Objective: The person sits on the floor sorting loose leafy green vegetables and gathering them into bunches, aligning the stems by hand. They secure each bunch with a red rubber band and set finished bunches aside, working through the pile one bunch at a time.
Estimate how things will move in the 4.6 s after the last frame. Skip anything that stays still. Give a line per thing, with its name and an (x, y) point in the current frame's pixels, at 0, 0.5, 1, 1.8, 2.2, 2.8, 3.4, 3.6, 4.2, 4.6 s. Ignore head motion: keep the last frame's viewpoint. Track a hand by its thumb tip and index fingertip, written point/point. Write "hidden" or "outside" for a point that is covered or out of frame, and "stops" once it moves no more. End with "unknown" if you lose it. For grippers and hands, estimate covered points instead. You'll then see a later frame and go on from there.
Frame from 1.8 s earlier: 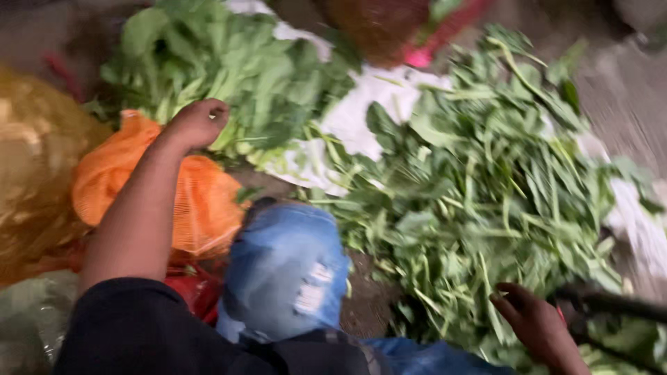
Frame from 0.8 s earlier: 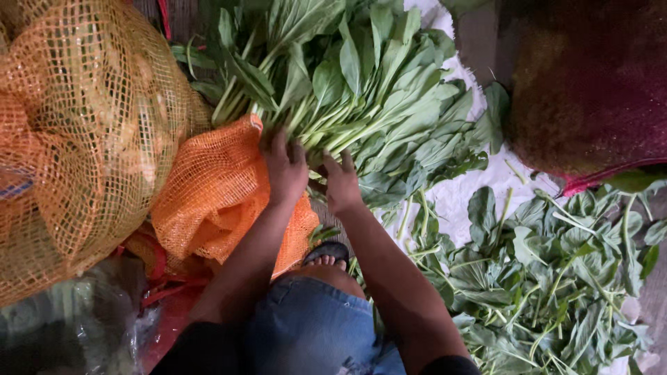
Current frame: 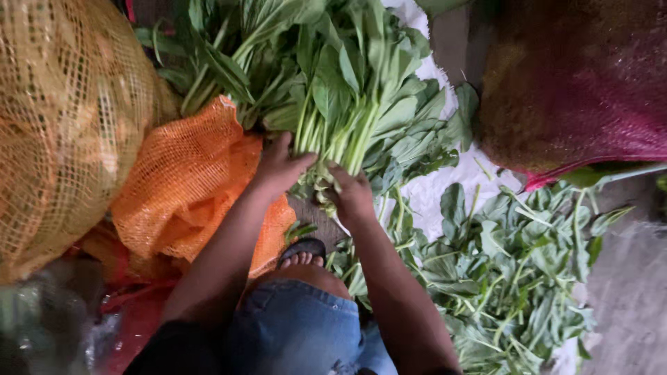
large bunch of leafy greens: (339, 99) (348, 104) (339, 101) (345, 109) (347, 112) (310, 85) (331, 88) (344, 106) (358, 124) (358, 127)
left hand: (317, 149)/(301, 127) (314, 154)/(314, 149) (313, 146)/(297, 126) (329, 158)/(315, 132) (332, 159)/(331, 152) (284, 150)/(270, 135) (330, 166)/(331, 165) (333, 163)/(336, 169) (341, 168)/(357, 181) (345, 171)/(356, 179)
right hand: (332, 166)/(332, 162) (354, 175)/(355, 174) (318, 163)/(333, 165) (343, 171)/(339, 168) (353, 174)/(338, 167) (467, 202)/(452, 190) (427, 184)/(437, 173) (330, 183)/(346, 164) (351, 206)/(356, 184) (339, 209)/(364, 188)

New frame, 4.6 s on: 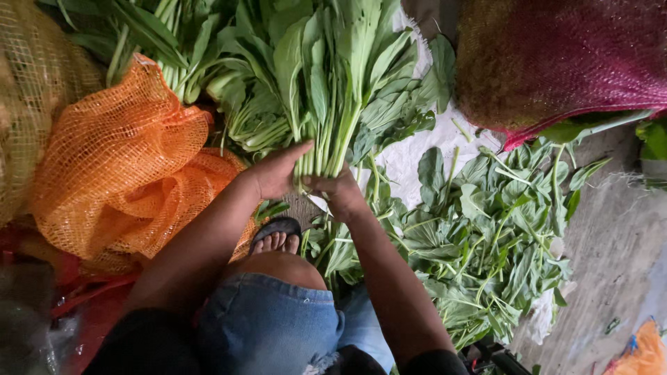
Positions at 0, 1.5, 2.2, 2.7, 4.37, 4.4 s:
large bunch of leafy greens: (325, 89) (322, 86) (365, 90) (154, 80) (254, 76) (255, 76)
handful of leafy greens: hidden hidden hidden (362, 130) (445, 160) (432, 157)
left hand: (311, 140)/(327, 147) (271, 168)/(270, 169) (354, 162)/(374, 135) (202, 120)/(215, 57) (260, 139)/(283, 105) (260, 140)/(283, 107)
right hand: (310, 182)/(337, 157) (320, 180)/(321, 160) (355, 208)/(343, 164) (297, 187)/(302, 191) (409, 237)/(407, 230) (403, 230)/(403, 225)

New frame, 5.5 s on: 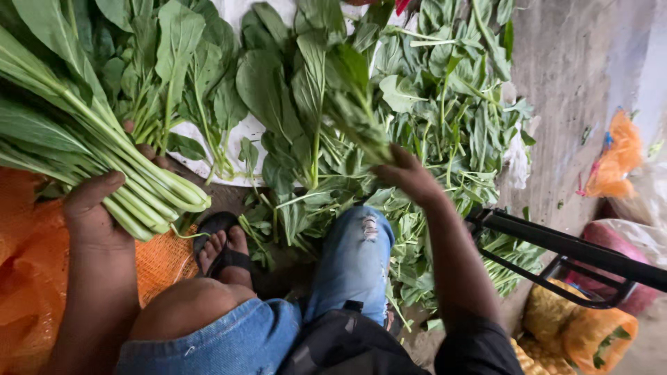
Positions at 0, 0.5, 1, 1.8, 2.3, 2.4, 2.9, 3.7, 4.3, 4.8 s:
large bunch of leafy greens: (68, 120) (77, 114) (91, 92) (137, 102) (132, 101) (127, 101) (135, 97) (115, 115) (137, 116) (130, 111)
handful of leafy greens: (354, 104) outside (133, 44) (94, 94) (89, 97) (91, 95) (125, 93) hidden hidden hidden
leafy green stalk: hidden hidden hidden hidden hidden hidden hidden (229, 60) (207, 96) (178, 126)
left hand: (117, 176)/(127, 136) (137, 168)/(140, 124) (165, 143)/(192, 138) (181, 153)/(208, 150) (176, 156)/(207, 151) (178, 154)/(206, 152) (177, 154)/(204, 148) (145, 175)/(172, 165) (172, 164)/(193, 165) (143, 167)/(171, 134)
right hand: (378, 169)/(386, 147) (635, 187)/(660, 133) (252, 156)/(255, 123) (246, 193)/(258, 140) (245, 160)/(250, 158) (262, 150)/(267, 150) (308, 149)/(308, 136) (226, 142)/(249, 131) (250, 176)/(252, 159) (289, 172)/(282, 172)

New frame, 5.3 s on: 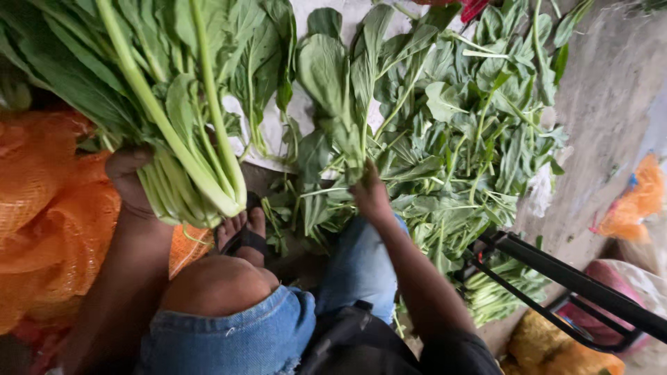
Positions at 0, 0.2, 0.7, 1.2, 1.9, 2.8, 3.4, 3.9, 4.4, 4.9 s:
large bunch of leafy greens: (141, 94) (149, 94) (156, 78) (168, 66) (95, 76) outside outside outside (86, 76) (233, 63)
broad-leaved green stalk: (349, 94) (413, 109) (626, 68) (216, 48) hidden hidden hidden hidden hidden hidden
leafy green stalk: (182, 115) (187, 115) (200, 99) hidden hidden hidden hidden hidden hidden hidden
handful of leafy greens: hidden hidden hidden hidden hidden (228, 61) (204, 32) (252, 63) (527, 131) (371, 143)
left hand: (140, 156)/(168, 104) (145, 151)/(173, 104) (160, 141)/(189, 101) (200, 134)/(230, 125) (109, 148)/(156, 81) outside/(6, 67) outside (4, 140)/(33, 63) (112, 107)/(148, 56) (192, 106)/(226, 72)
right hand: (354, 175)/(362, 161) (450, 188)/(445, 202) outside/(666, 138) (299, 153)/(304, 122) (215, 209)/(215, 119) (203, 111)/(197, 109) (124, 65)/(184, 80) (239, 93)/(228, 95) (495, 232)/(471, 189) (401, 202)/(408, 198)

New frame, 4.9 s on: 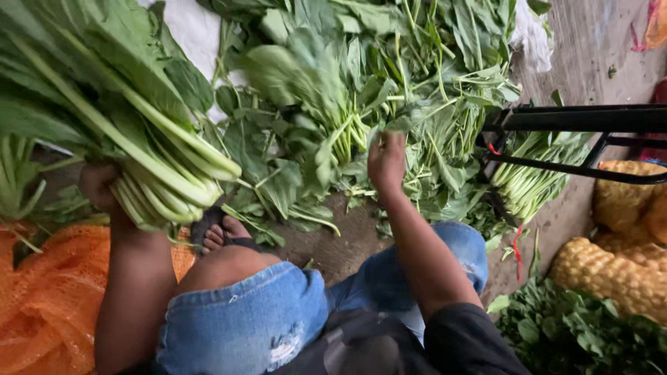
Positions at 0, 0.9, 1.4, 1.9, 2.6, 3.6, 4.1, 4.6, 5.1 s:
large bunch of leafy greens: (109, 104) (134, 100) (144, 96) (155, 96) (185, 89) outside (562, 159) (551, 166) (552, 165)
handful of leafy greens: (313, 99) (351, 93) (576, 53) hidden hidden hidden hidden hidden hidden
left hand: (99, 162)/(112, 116) (149, 156)/(162, 113) (177, 148)/(197, 113) (192, 140)/(222, 122) (158, 140)/(190, 130) (662, 262)/(630, 261) (516, 145)/(497, 139) (485, 150)/(474, 141) (486, 164)/(478, 136)
right hand: (374, 139)/(379, 131) (418, 139)/(424, 118) (598, 131)/(599, 122) outside (226, 134)/(232, 107) (662, 302)/(654, 273) (515, 174)/(530, 167) (510, 186)/(527, 176) (522, 177)/(530, 176)

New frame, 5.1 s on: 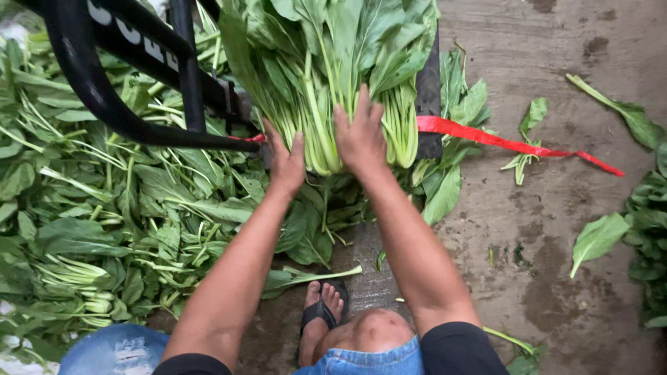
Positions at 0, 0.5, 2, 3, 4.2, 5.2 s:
large bunch of leafy greens: (318, 78) (302, 86) (172, 180) stops
small bunch of leafy greens: hidden hidden outside (10, 339) (13, 341) (41, 342)
left hand: (302, 131)/(263, 114) (313, 161)/(297, 135) (135, 320)/(139, 304) (48, 329)/(53, 321) (30, 341)/(70, 311) (67, 330)/(78, 325)
right hand: (337, 110)/(367, 85) (352, 102)/(385, 79) (15, 235)/(29, 206) (102, 287)/(113, 265) (20, 344)/(34, 322) (87, 245)/(102, 236)

